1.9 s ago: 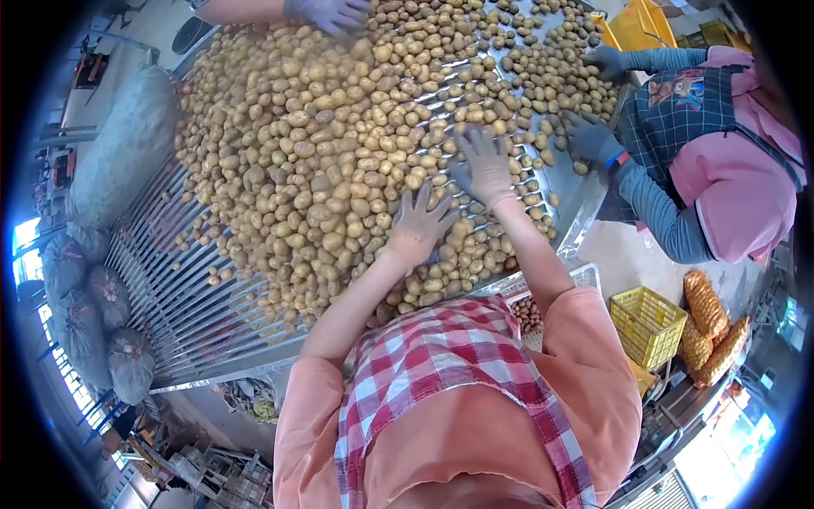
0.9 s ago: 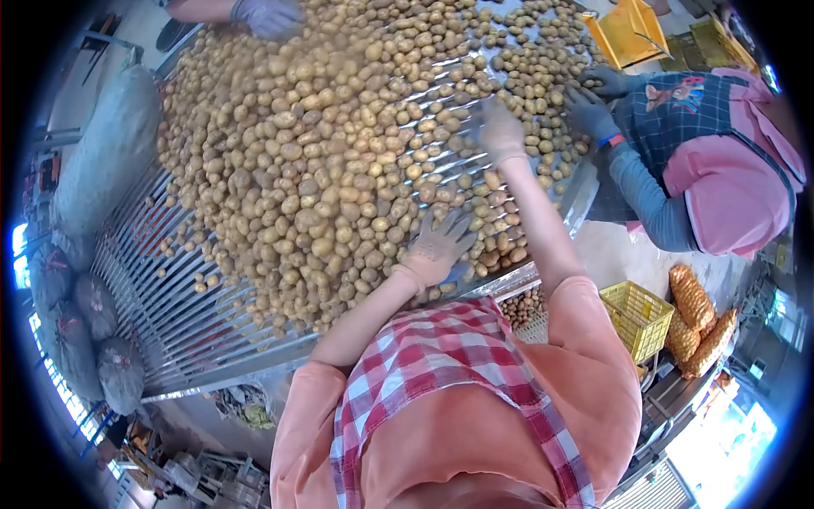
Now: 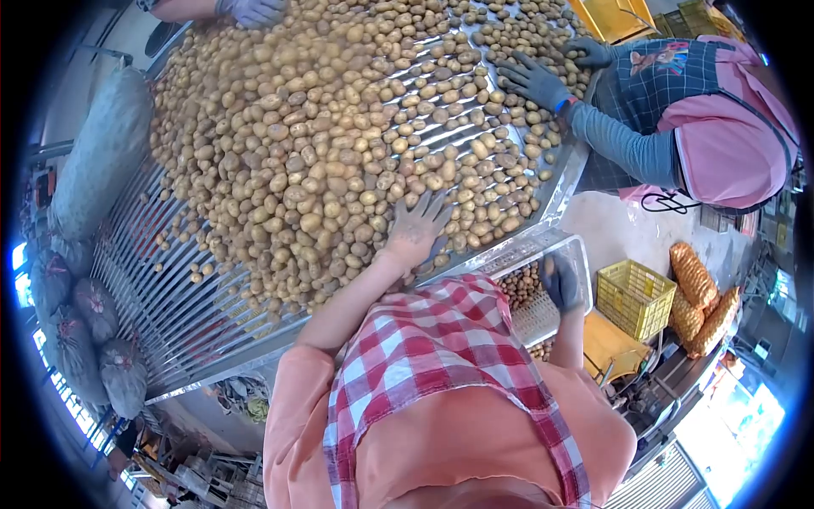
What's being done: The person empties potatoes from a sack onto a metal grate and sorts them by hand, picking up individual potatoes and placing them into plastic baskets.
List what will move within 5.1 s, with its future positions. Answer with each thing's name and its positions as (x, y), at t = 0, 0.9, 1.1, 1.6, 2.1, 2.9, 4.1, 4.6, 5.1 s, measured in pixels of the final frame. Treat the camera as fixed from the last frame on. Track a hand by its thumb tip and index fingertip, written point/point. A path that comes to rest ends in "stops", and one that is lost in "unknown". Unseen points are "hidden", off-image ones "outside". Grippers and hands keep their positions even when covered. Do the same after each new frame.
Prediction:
left hand: (442, 240)/(449, 207) (422, 234)/(421, 212) (437, 251)/(438, 227) (353, 188)/(349, 174) (351, 167)/(349, 165) (359, 193)/(357, 185) (352, 257)/(340, 222) (387, 260)/(402, 236) (446, 198)/(442, 167)
right hand: (546, 264)/(548, 259) (446, 109)/(458, 80) (405, 127)/(400, 120) (384, 157)/(393, 139) (392, 152)/(400, 134) (374, 184)/(366, 197) (427, 179)/(434, 135) (383, 209)/(383, 174) (457, 240)/(476, 201)

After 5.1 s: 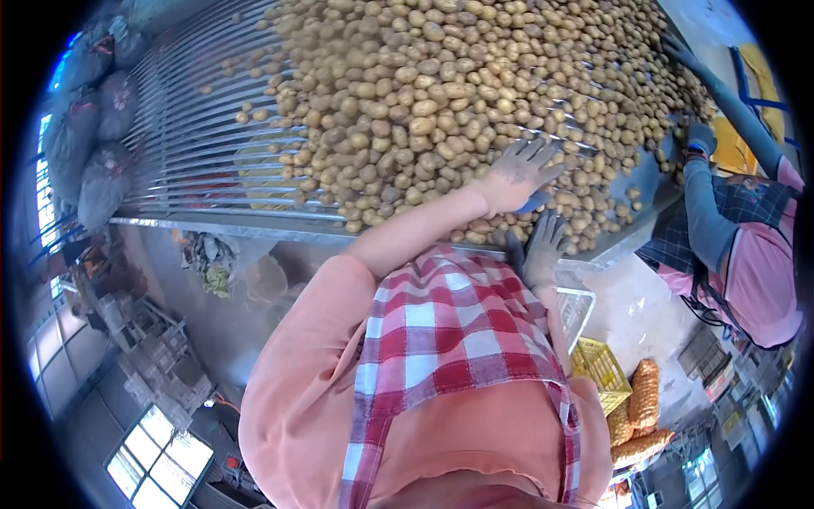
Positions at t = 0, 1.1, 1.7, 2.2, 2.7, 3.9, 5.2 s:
small yellow potato: hidden hidden hidden hidden (370, 128) (484, 136) (551, 253)
left hand: (544, 192)/(557, 163) (453, 217)/(465, 198) (372, 172)/(371, 139) (378, 173)/(378, 135) (378, 149)/(368, 121) (293, 84)/(293, 81) (450, 195)/(461, 142)
right hand: (518, 232)/(554, 210) (466, 134)/(465, 119) (485, 185)/(508, 152) (482, 100)/(492, 70) (449, 65)/(457, 60) (491, 146)/(481, 119) (551, 242)/(549, 236)

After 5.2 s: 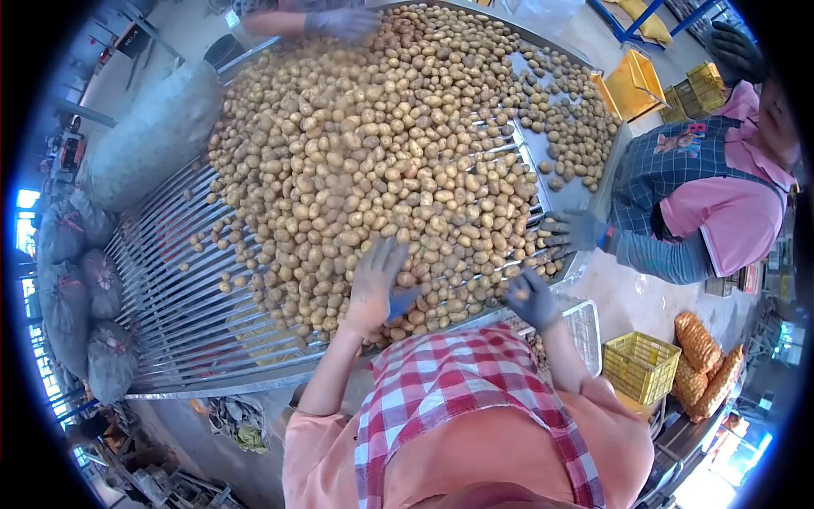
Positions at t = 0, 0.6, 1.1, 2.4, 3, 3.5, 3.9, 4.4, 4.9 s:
left hand: (416, 292)/(405, 248) (467, 194)/(463, 174) (417, 121)/(408, 97) (446, 116)/(446, 109) (487, 229)/(491, 206) (483, 277)/(489, 254) (434, 280)/(449, 249) (477, 215)/(473, 214) (393, 175)/(381, 155)
right hand: (517, 285)/(513, 281) (480, 244)/(506, 214) (457, 87)/(457, 73) (472, 135)/(472, 133) (552, 325)/(555, 321) (492, 246)/(507, 220) (460, 149)/(477, 124) (478, 199)/(491, 168) (479, 238)/(512, 206)

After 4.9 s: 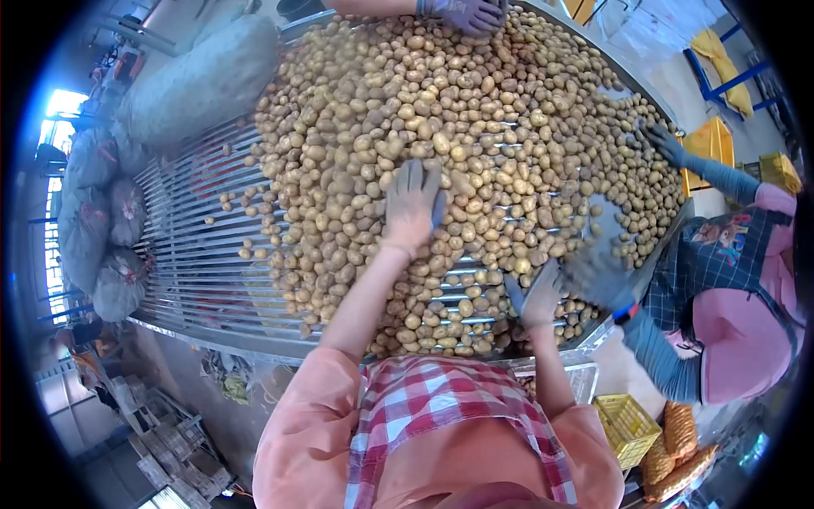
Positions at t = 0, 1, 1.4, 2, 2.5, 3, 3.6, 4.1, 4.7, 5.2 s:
left hand: (441, 200)/(434, 175) (395, 217)/(384, 183) (457, 300)/(467, 279) (469, 277)/(483, 244) (506, 200)/(509, 170) (462, 331)/(480, 304) (498, 314)/(519, 302) (492, 278)/(501, 254) (481, 273)/(486, 244) (488, 235)/(495, 206)
right hand: (510, 284)/(554, 261) (436, 213)/(438, 201) (482, 312)/(497, 286) (509, 196)/(524, 171) (511, 319)/(545, 298) (567, 232)/(594, 226) (483, 173)/(505, 143) (419, 144)/(424, 120) (509, 301)/(532, 276) (508, 210)/(536, 188)

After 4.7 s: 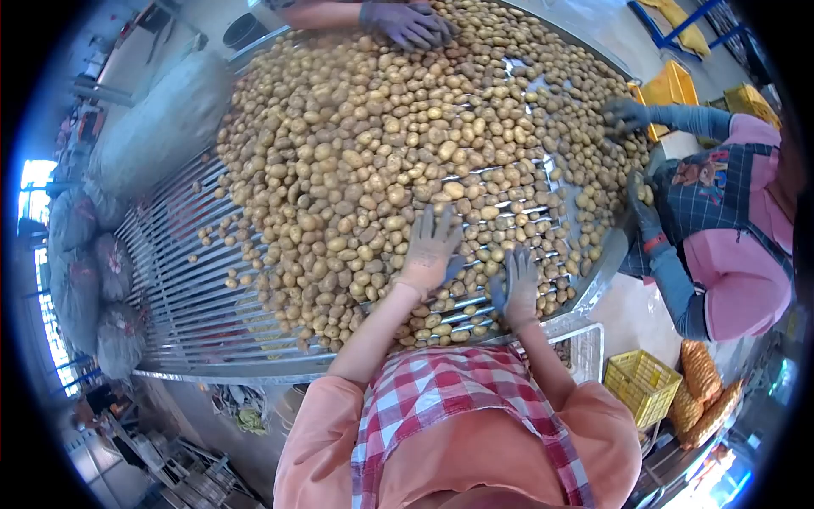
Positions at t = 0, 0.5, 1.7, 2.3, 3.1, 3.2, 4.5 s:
left hand: (458, 254)/(458, 225) (457, 216)/(458, 186) (431, 286)/(432, 254) (403, 286)/(396, 260) (403, 283)/(397, 259) (404, 283)/(397, 258) (471, 191)/(475, 165)
right hand: (493, 276)/(510, 247) (473, 188)/(497, 162) (496, 162)/(507, 135) (389, 53)/(389, 52) (431, 93)/(440, 86) (436, 115)/(442, 103) (480, 244)/(497, 215)

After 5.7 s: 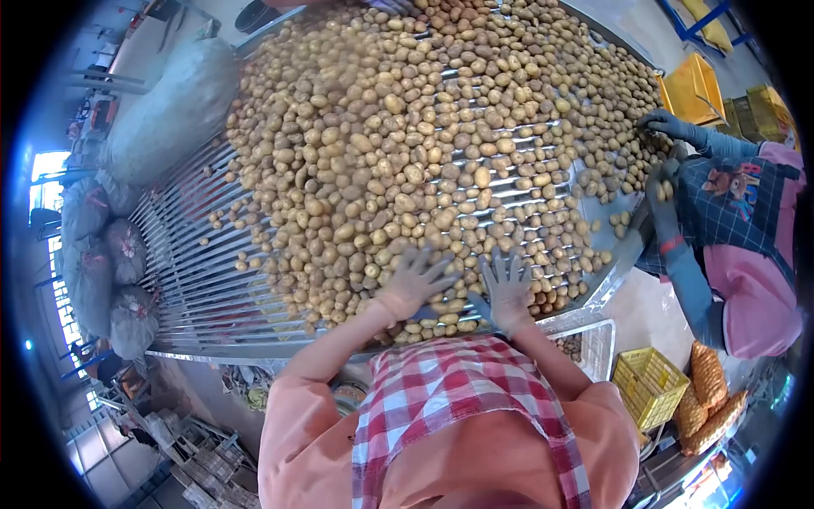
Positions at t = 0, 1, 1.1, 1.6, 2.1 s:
left hand: (436, 296)/(456, 273) (397, 240)/(398, 221) (403, 250)/(405, 237) (434, 310)/(433, 275) (487, 290)/(505, 270)
right hand: (479, 288)/(497, 250) (411, 217)/(409, 194) (448, 223)/(443, 205) (467, 249)/(458, 247) (590, 359)/(597, 362)

